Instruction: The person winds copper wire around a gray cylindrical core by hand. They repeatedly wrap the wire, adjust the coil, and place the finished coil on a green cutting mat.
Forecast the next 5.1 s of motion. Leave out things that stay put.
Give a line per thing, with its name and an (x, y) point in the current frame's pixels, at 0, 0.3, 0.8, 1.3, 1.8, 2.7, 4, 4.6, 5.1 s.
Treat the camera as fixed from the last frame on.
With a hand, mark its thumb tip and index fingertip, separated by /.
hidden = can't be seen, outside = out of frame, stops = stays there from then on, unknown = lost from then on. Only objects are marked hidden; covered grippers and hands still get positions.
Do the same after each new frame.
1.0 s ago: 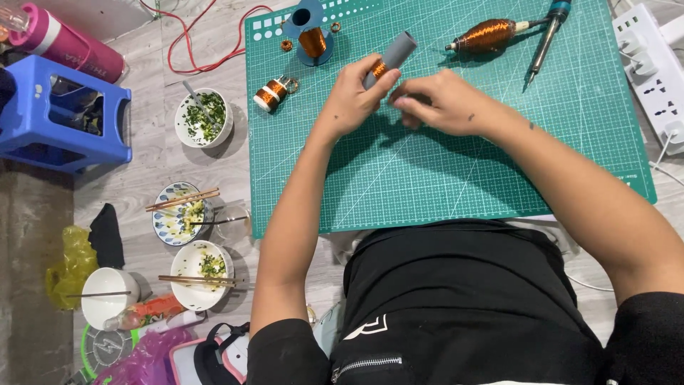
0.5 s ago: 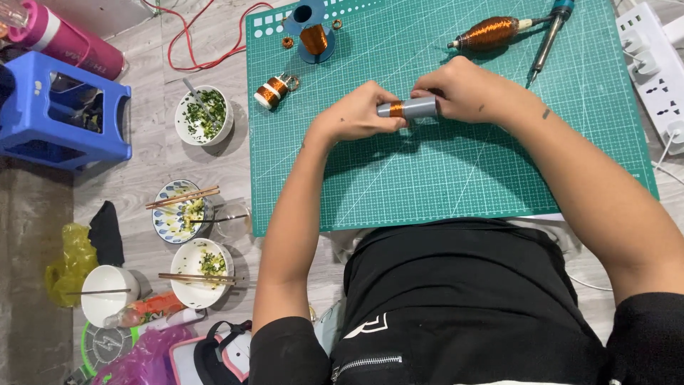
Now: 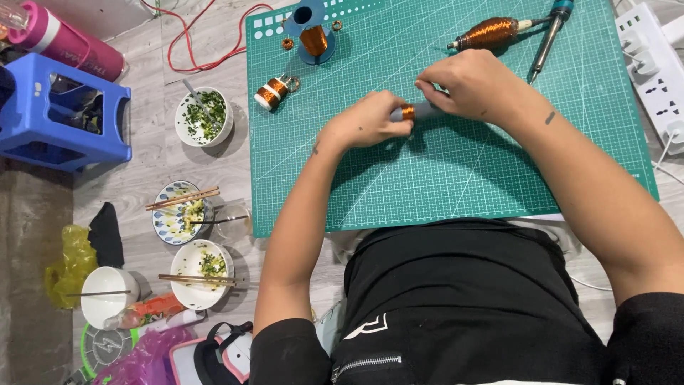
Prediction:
gray cylindrical core with copper coil: (417, 111) (403, 70) (424, 116) (413, 99) (421, 116) (416, 116) (391, 108) (385, 66) (407, 127)
spindle-shaped spool of copper wire: (488, 33) (488, 33) (488, 33) (492, 40) (504, 51) stops
left hand: (404, 130)/(394, 131) (403, 92)/(390, 97) (413, 136)/(407, 138) (410, 116)/(403, 122) (412, 134)/(413, 139) (409, 134)/(413, 132) (384, 128)/(384, 135) (385, 86)/(379, 95) (399, 144)/(389, 149)
right hand: (426, 82)/(425, 82) (423, 99)/(426, 99) (433, 91)/(431, 93) (423, 97)/(425, 100) (426, 92)/(429, 101) (421, 88)/(418, 88) (423, 107)/(402, 105) (410, 105)/(406, 109) (417, 96)/(415, 98)

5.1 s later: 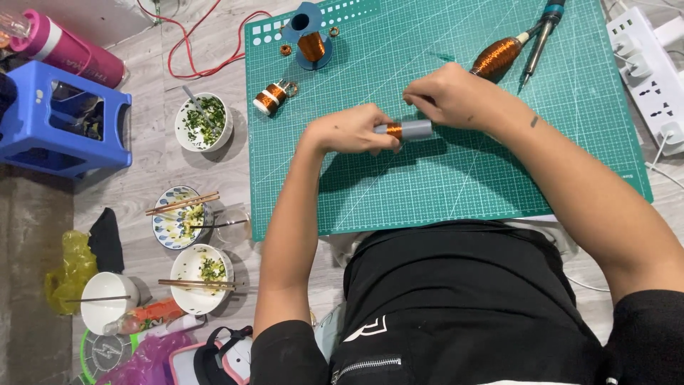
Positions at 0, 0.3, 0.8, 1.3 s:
gray cylindrical core with copper coil: (404, 129) (406, 107) (407, 123) (386, 70)
left hand: (397, 147)/(386, 151) (399, 123)/(389, 135) (402, 143)/(403, 145) (388, 88)/(382, 102)

